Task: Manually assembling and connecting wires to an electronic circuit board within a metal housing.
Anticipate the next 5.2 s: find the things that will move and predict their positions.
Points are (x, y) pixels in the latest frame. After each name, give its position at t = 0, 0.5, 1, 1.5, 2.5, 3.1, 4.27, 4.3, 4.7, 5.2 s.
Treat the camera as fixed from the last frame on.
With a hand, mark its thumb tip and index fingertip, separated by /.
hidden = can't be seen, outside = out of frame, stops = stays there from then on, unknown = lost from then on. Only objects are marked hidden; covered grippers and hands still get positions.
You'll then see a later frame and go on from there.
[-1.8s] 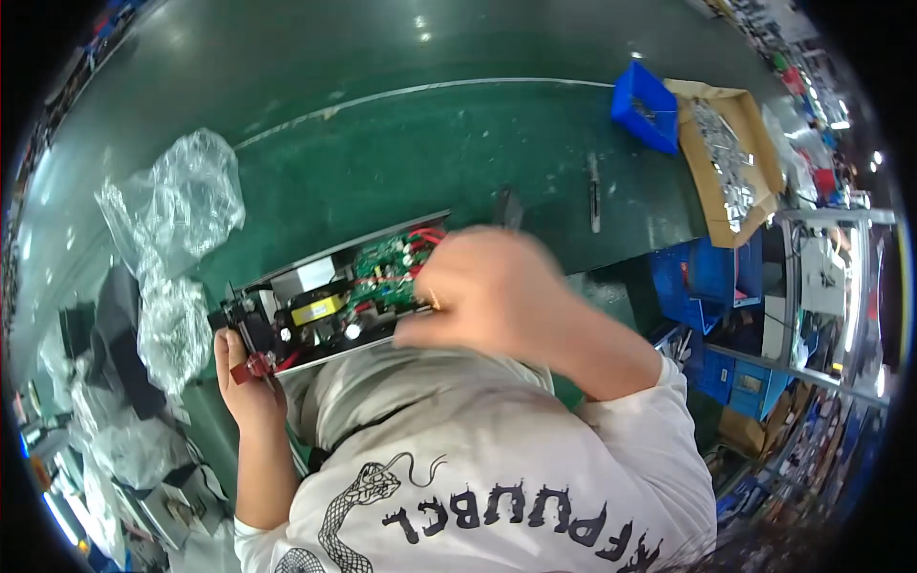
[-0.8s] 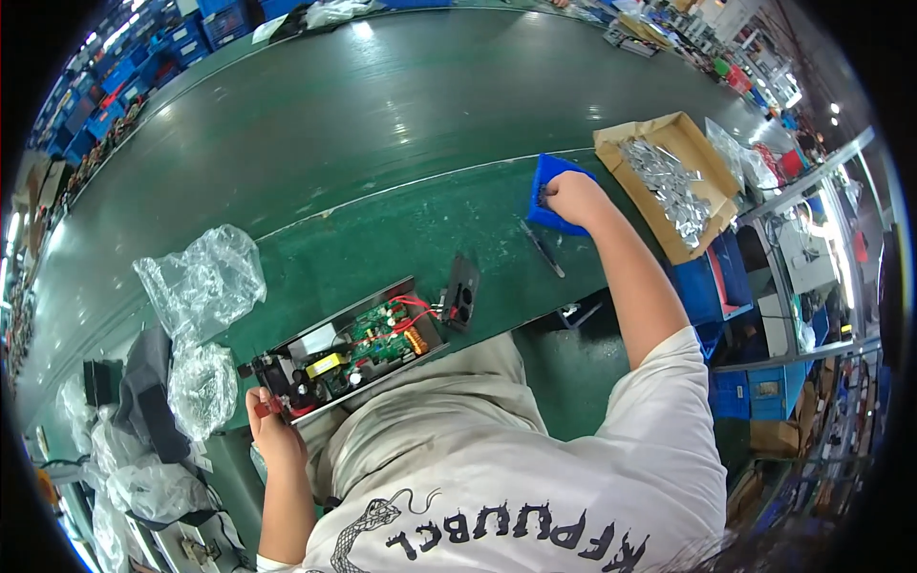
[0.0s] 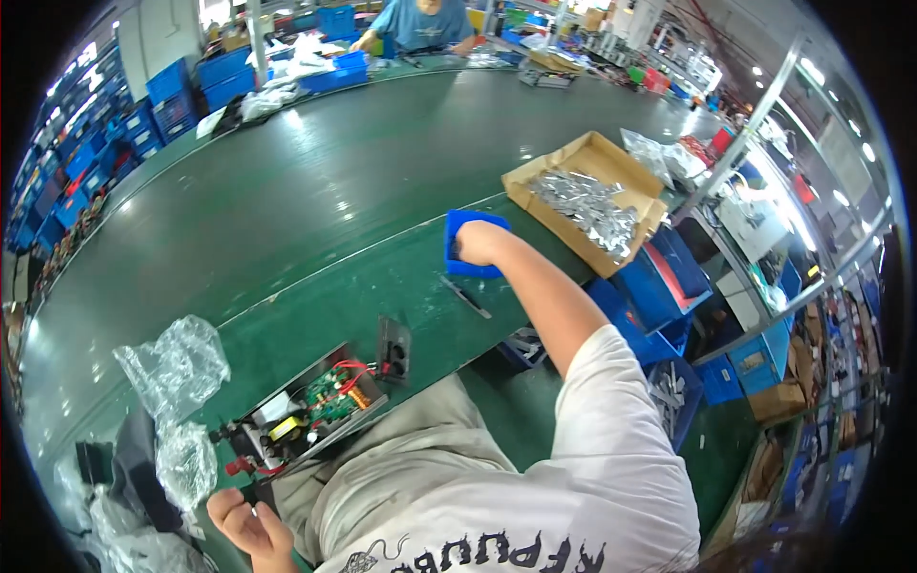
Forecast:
metal housing with circuit board: (305, 411) (305, 411) (305, 411) (305, 411) (306, 409) (308, 407) (308, 409) (307, 409) (312, 419) (318, 433)
left hand: (255, 509)/(243, 509) (310, 508)/(309, 500) (373, 500)/(377, 487) (380, 507)/(380, 489) (346, 455)/(346, 450) (342, 455)/(340, 452) (351, 452)/(344, 446) (352, 453)/(345, 445) (338, 455)/(334, 443) (343, 466)/(334, 454)
right hand: (459, 253)/(460, 251) (443, 259)/(446, 258) (394, 488)/(394, 479) (397, 494)/(397, 489) (371, 427)/(363, 421) (375, 427)/(366, 421) (374, 416)/(358, 399) (374, 417)/(358, 400) (386, 440)/(374, 423) (392, 445)/(382, 433)

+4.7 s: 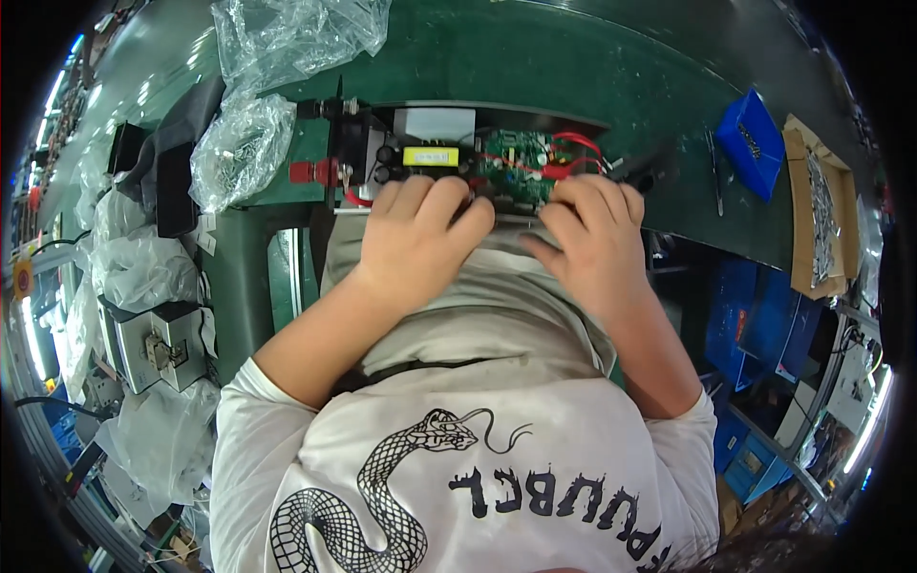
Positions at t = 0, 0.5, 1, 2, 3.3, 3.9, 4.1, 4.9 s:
metal housing with circuit board: (467, 160) (463, 187) (460, 188) (464, 179) (464, 183) (465, 182) (463, 180) (461, 200)
left hand: (470, 227)/(479, 208) (466, 244)/(472, 224) (468, 253)/(473, 223) (470, 241)/(487, 205) (472, 232)/(472, 219) (462, 248)/(470, 215) (460, 241)/(463, 218) (459, 268)/(451, 258)
right hand: (536, 246)/(547, 219) (538, 257)/(548, 238) (541, 256)/(549, 238) (510, 248)/(517, 213) (521, 244)/(517, 214) (517, 245)/(514, 209) (523, 235)/(523, 209) (520, 241)/(531, 237)

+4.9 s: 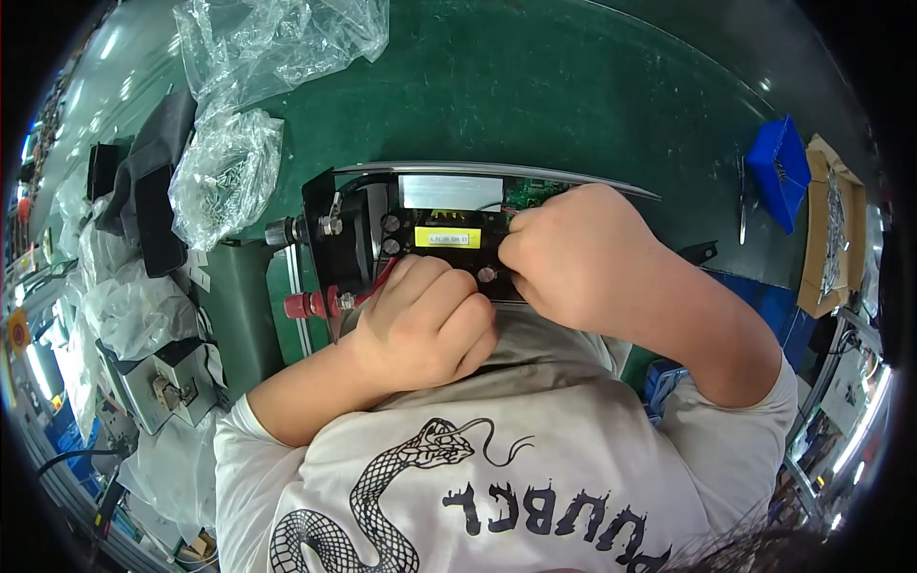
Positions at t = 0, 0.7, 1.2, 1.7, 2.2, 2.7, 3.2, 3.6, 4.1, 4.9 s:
metal housing with circuit board: (480, 233) (482, 220) (482, 221) (480, 221) (480, 220) (478, 221) (485, 219) (481, 215) (480, 217) (489, 221)
left hand: (479, 313)/(474, 309) (486, 298)/(477, 292) (486, 298)/(478, 291) (486, 296)/(478, 289) (485, 295)/(478, 288) (484, 289)/(478, 285) (492, 293)/(496, 263) (489, 282)/(494, 256) (482, 277)/(489, 263) (494, 292)/(497, 269)
right hand: (542, 277)/(554, 274) (528, 264)/(535, 256) (525, 267)/(535, 261) (529, 269)/(544, 262) (528, 258)/(535, 258) (526, 259)/(527, 252) (557, 287)/(567, 264) (534, 287)/(541, 276) (536, 288)/(543, 265) (546, 299)/(537, 281)

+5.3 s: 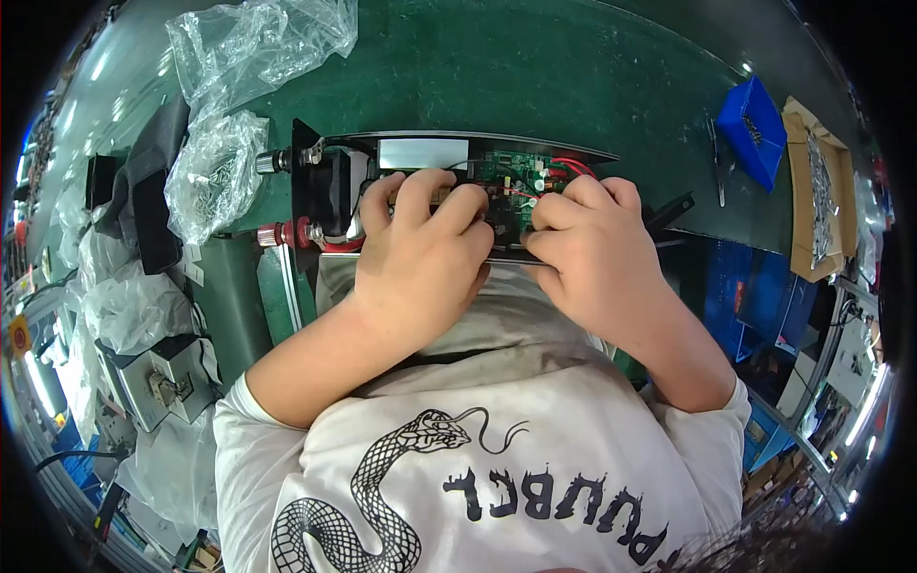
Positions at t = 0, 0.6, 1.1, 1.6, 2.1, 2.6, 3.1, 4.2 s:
metal housing with circuit board: (458, 196) (454, 199) (457, 204) (457, 205) (453, 206) (470, 190) (475, 179) (449, 157)
left hand: (473, 263)/(474, 242) (479, 261)/(480, 249) (481, 262)/(486, 249) (475, 264)/(478, 252) (478, 270)/(477, 258) (501, 268)/(502, 255) (507, 248)/(513, 228) (379, 292)/(363, 288)
right hand: (544, 268)/(540, 250) (539, 268)/(532, 256) (552, 275)/(551, 250) (549, 278)/(554, 263) (549, 273)/(552, 256) (560, 258)/(556, 243) (564, 239)/(561, 224) (745, 111)/(745, 109)

